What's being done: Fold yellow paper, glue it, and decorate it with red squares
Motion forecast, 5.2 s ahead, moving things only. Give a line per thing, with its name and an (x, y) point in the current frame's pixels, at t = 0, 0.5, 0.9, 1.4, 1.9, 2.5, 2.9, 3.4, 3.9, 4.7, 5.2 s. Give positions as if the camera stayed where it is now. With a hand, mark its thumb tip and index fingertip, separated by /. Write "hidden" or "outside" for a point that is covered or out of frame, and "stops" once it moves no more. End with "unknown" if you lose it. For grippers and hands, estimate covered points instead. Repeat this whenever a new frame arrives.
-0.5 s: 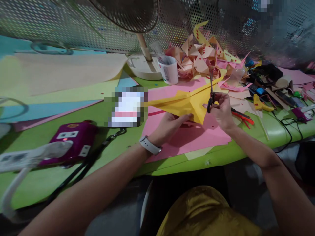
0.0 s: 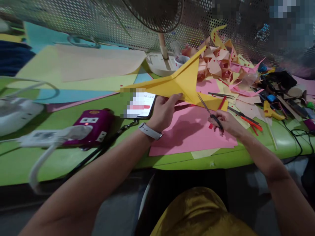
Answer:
folded yellow paper: (178, 83) (181, 87) (184, 88) (185, 89) (185, 89) (186, 89) (185, 89) (186, 90) (186, 89) (185, 89) (189, 90)
left hand: (185, 95)/(181, 95) (189, 95)/(187, 101) (190, 97)/(190, 99) stops

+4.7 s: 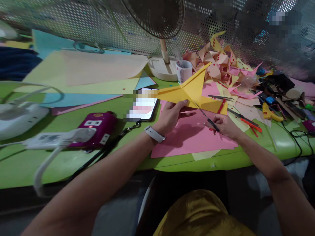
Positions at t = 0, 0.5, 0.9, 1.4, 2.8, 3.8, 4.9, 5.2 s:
folded yellow paper: (186, 92) (190, 93) (190, 94) (193, 96) (199, 101) (199, 101) (193, 96) (198, 104)
black-handled scissors: (209, 119) (209, 119) (209, 119) (208, 118) (209, 116) (210, 115) (236, 105) (235, 108)
left hand: (190, 100)/(190, 103) (192, 101)/(191, 104) (191, 101)/(191, 104) (194, 104)/(194, 107) (199, 109)/(197, 116) (199, 110)/(198, 118) (190, 100)/(188, 101) (193, 108)/(192, 104)
right hand: (202, 126)/(213, 126) (203, 124)/(210, 125) (203, 124)/(211, 125) (203, 123)/(210, 125) (203, 122)/(211, 124) (203, 123)/(210, 122) (232, 107)/(238, 109) (234, 110)/(237, 111)

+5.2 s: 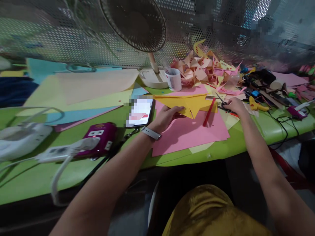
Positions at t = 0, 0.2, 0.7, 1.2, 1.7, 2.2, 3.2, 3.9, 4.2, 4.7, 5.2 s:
folded yellow paper: (188, 104) (187, 106) (193, 103) (191, 94) (189, 124) (190, 121) (191, 122) (191, 124) (191, 124) (192, 122) (192, 122)
left hand: (184, 108)/(183, 105) (184, 108)/(184, 105) (187, 108)/(184, 112) (164, 92)/(167, 102) (186, 120)/(187, 117) (184, 118)/(186, 118) (185, 118)/(189, 119) (183, 119)/(188, 119) (182, 120)/(188, 118) (189, 130)/(189, 120) (190, 129)/(190, 120)
right hand: (224, 106)/(227, 107) (218, 103)/(218, 96) (212, 101)/(207, 97) (211, 105)/(205, 100) (199, 122)/(197, 123) (195, 115)/(200, 119) (196, 117)/(200, 120) stops

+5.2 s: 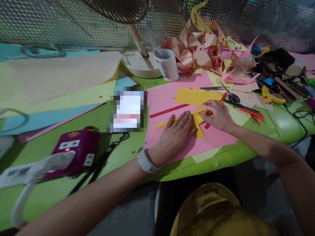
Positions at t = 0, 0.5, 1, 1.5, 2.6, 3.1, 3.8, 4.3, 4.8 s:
left hand: (193, 129)/(192, 117) (193, 129)/(194, 117) (195, 130)/(197, 119) (202, 136)/(200, 124) (206, 138)/(202, 124) (207, 141)/(201, 123) (209, 142)/(205, 125) (206, 140)/(205, 126) (187, 133)/(190, 116)
right hand: (201, 115)/(205, 118) (201, 115)/(204, 118) (200, 115)/(204, 118) (200, 115)/(204, 118) (203, 112)/(206, 108) (202, 119)/(204, 109) (207, 118)/(203, 109) (210, 120)/(202, 109) (209, 126)/(201, 108)

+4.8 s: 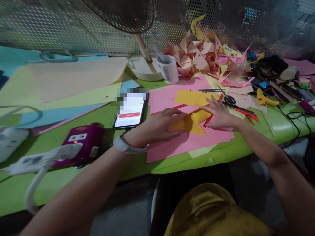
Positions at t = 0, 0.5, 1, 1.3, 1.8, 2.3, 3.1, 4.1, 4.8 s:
left hand: (184, 131)/(188, 116) (179, 116)/(187, 112) (177, 114)/(186, 109) (180, 114)/(186, 110) (180, 116)/(186, 115) (180, 117)/(186, 115) (187, 118)/(187, 114) (187, 122)/(189, 122) (187, 135)/(193, 126)
right hand: (206, 126)/(198, 109) (199, 128)/(192, 106) (198, 119)/(192, 106) (198, 122)/(191, 117) (197, 123)/(191, 124) (193, 122)/(196, 124) (191, 120)/(196, 122) (193, 124)/(192, 120) (197, 118)/(192, 119)

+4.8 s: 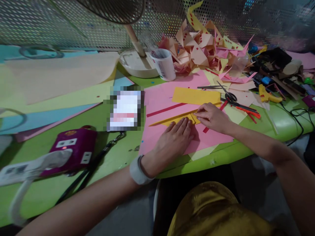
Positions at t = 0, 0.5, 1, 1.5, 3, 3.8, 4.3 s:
left hand: (187, 135)/(193, 125) (189, 135)/(194, 124) (191, 135)/(194, 124) (193, 136)/(194, 123) (195, 135)/(195, 123) (200, 144)/(196, 121) (199, 145)/(194, 121)
right hand: (197, 117)/(192, 118) (197, 118)/(191, 118) (197, 119)/(192, 117) (197, 119)/(193, 117) (198, 118)/(192, 115) (198, 115)/(195, 112) (197, 118)/(198, 123)

